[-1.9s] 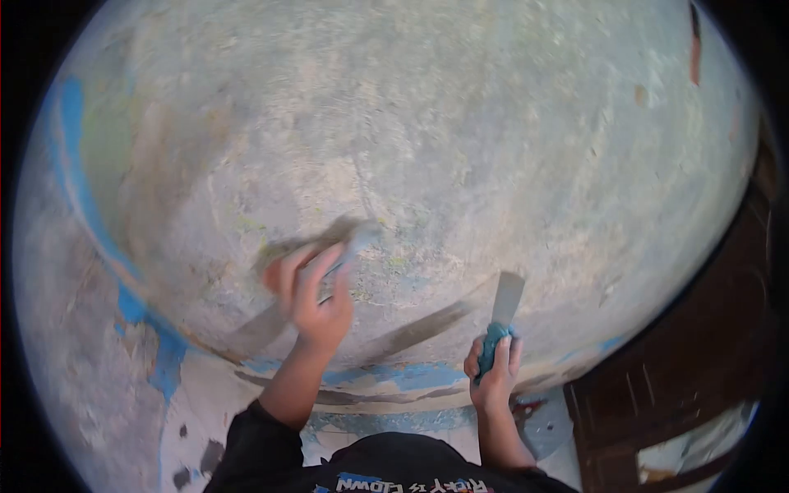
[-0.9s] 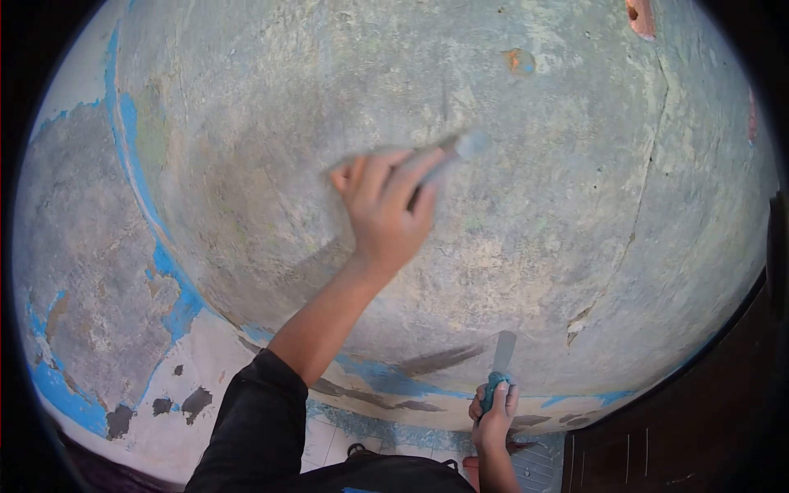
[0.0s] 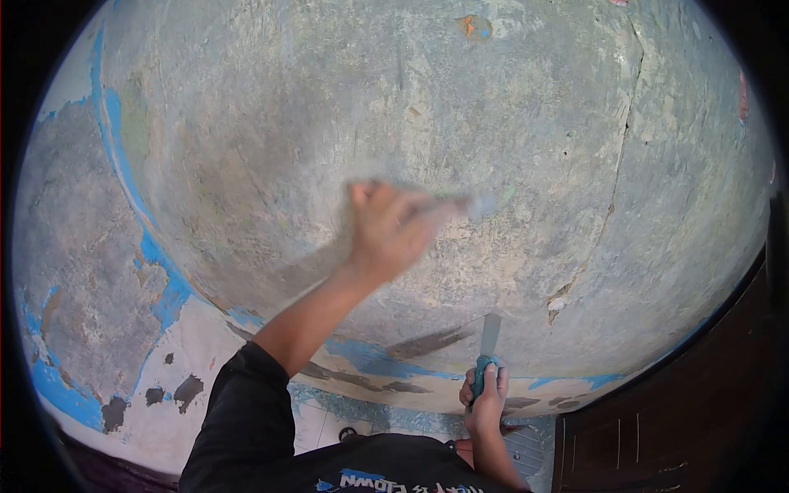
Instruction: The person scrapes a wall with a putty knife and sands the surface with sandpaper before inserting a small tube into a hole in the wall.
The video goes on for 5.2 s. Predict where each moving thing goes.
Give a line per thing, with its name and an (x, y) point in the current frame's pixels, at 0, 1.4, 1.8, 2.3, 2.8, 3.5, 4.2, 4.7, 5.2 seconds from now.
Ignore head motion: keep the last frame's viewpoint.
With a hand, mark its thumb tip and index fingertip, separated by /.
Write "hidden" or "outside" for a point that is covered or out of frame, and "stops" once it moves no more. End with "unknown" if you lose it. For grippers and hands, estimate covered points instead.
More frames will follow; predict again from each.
putty knife with teal handle: (486, 357) (455, 261) (444, 259) (438, 265) (437, 239) (444, 221) (442, 216) (442, 218) (443, 226)
rolled grey sandpaper: (454, 205) (325, 274) (324, 272) (330, 275) (333, 278) stops
left hand: (434, 217)/(449, 207) (327, 277)/(317, 266) (328, 276)/(317, 266) (335, 280)/(325, 271) stops
right hand: (492, 364)/(485, 362) (468, 275)/(463, 254) (454, 276)/(449, 254) (447, 282)/(443, 260) (450, 253)/(444, 232) (458, 232)/(450, 215) (455, 229)/(446, 215) (453, 230)/(446, 212) (454, 234)/(447, 219)

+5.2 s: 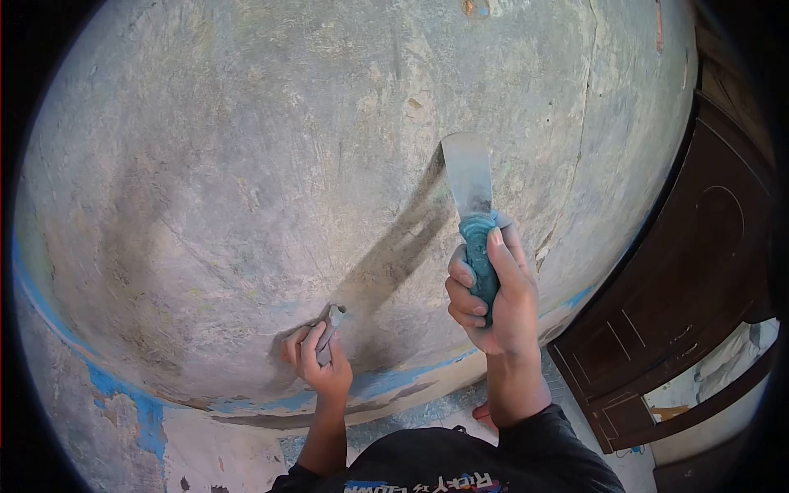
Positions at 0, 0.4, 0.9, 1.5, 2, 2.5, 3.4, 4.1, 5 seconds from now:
putty knife with teal handle: (477, 224) (461, 263) (458, 352) (455, 402) (397, 410) (393, 413) (400, 398) stops
rolled grey sandpaper: (330, 330) (329, 327) (339, 348) (368, 380) (287, 383) (304, 380) (327, 367) stops
left hand: (332, 334)/(322, 326) (329, 338)/(319, 327) (342, 359)/(329, 346) (366, 391)/(360, 380) (284, 387)/(282, 382) (297, 381)/(298, 377) (318, 369)/(322, 364) stops
right hand: (497, 228)/(476, 215) (476, 271)/(461, 259) (464, 356)/(457, 353) (458, 402)/(456, 403) (399, 409)/(398, 409) (394, 415)/(393, 415) (400, 402)/(399, 399) stops

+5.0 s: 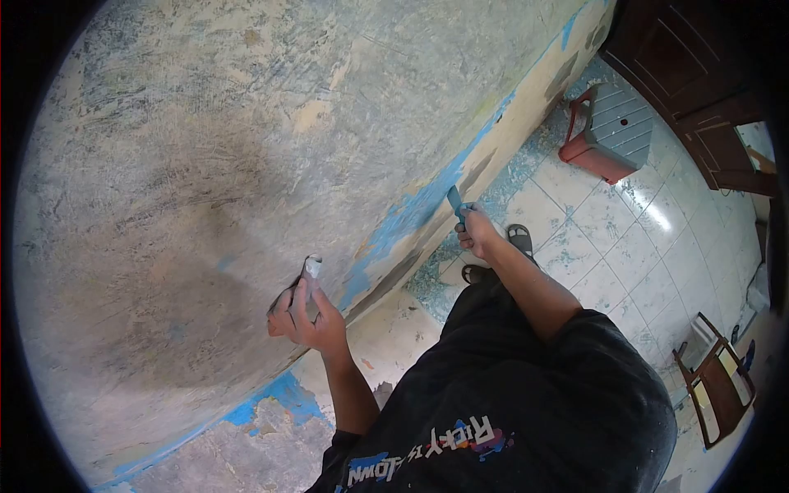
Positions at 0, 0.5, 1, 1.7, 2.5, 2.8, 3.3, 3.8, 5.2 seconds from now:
putty knife with teal handle: (459, 207) (461, 204) (461, 204) (462, 203) (467, 199) (469, 196) (468, 194) (467, 191) (521, 173)
rolled grey sandpaper: (309, 276) (310, 277) (310, 277) (310, 276) (311, 276) (310, 276) (310, 276) (313, 278) (329, 274)
left hand: (309, 284)/(304, 283) (309, 282)/(305, 281) (309, 282)/(305, 281) (311, 283)/(303, 281) (309, 283)/(306, 282) (311, 283)/(302, 281) (311, 284)/(302, 278) (309, 286)/(305, 281) (327, 284)/(316, 281)
right hand: (462, 210)/(460, 211) (463, 206)/(462, 208) (466, 207)/(464, 209) (466, 204)/(464, 206) (470, 200)/(468, 202) (470, 197)/(469, 198) (467, 197)/(468, 200) (462, 193)/(465, 193) (517, 169)/(517, 175)

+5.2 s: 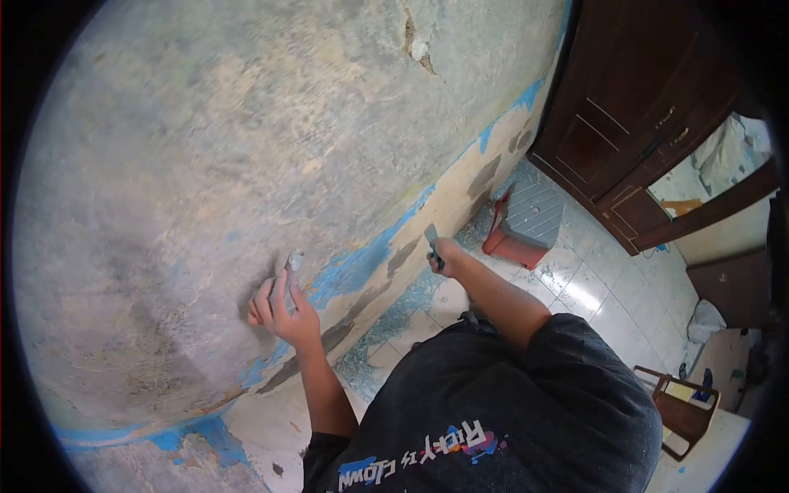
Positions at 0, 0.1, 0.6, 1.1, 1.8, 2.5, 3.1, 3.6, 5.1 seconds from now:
putty knife with teal handle: (434, 244) (431, 230) (427, 215) (430, 213) stops
rolled grey sandpaper: (292, 272) (303, 260) (321, 237) (315, 235) (316, 230) (317, 231) stops
left hand: (289, 281)/(284, 273) (302, 266)/(297, 258) (320, 248)/(314, 237) (314, 246)/(308, 235) (315, 240)/(311, 229) (317, 241)/(312, 232) stops
right hand: (432, 241)/(431, 245) (430, 229)/(429, 234) (426, 221)/(427, 223) (428, 219)/(428, 219) (432, 217)/(432, 220) (431, 214)/(428, 217) (429, 212)/(427, 217) (429, 210)/(426, 216) (436, 211)/(431, 214)

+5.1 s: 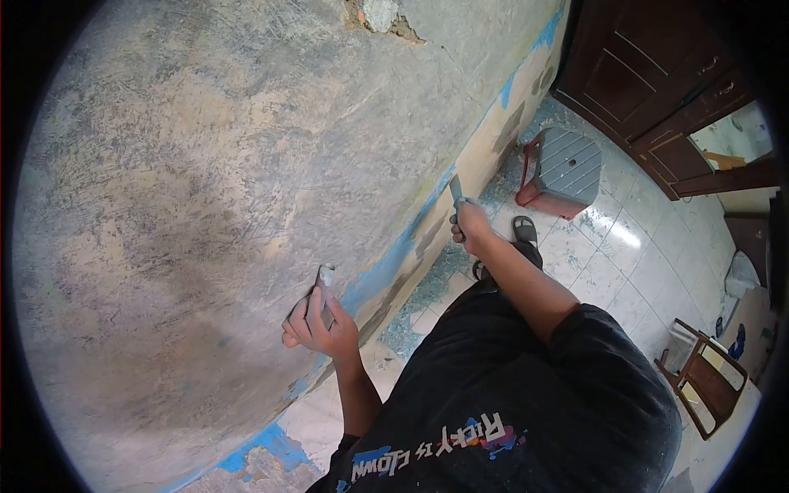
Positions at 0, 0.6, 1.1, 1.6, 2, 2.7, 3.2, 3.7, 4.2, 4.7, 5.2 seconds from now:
putty knife with teal handle: (459, 200) (456, 198) (455, 199) (454, 201) (454, 200) (467, 190) (467, 180) (472, 176) (472, 172) (473, 171) (477, 164)
rolled grey sandpaper: (324, 285) (324, 284) (325, 284) (325, 284) (325, 284) (325, 283) (342, 257) (357, 228) (340, 208) (335, 203) (334, 201)
left hand: (324, 295)/(316, 289) (325, 295)/(316, 289) (325, 295)/(315, 289) (325, 294)/(315, 288) (324, 295)/(315, 289) (324, 294)/(317, 289) (340, 265)/(329, 261) (356, 237)/(347, 234) (340, 217)/(330, 212) (337, 213)/(322, 205) (338, 212)/(328, 205)
right hand: (460, 200)/(454, 204) (460, 200)/(453, 202) (458, 201)/(451, 204) (455, 206)/(448, 206) (456, 203)/(449, 206) (470, 191)/(463, 196) (467, 182)/(461, 187) (472, 178)/(468, 184) (474, 174)/(470, 178) (476, 176)/(471, 175) (477, 168)/(475, 171)

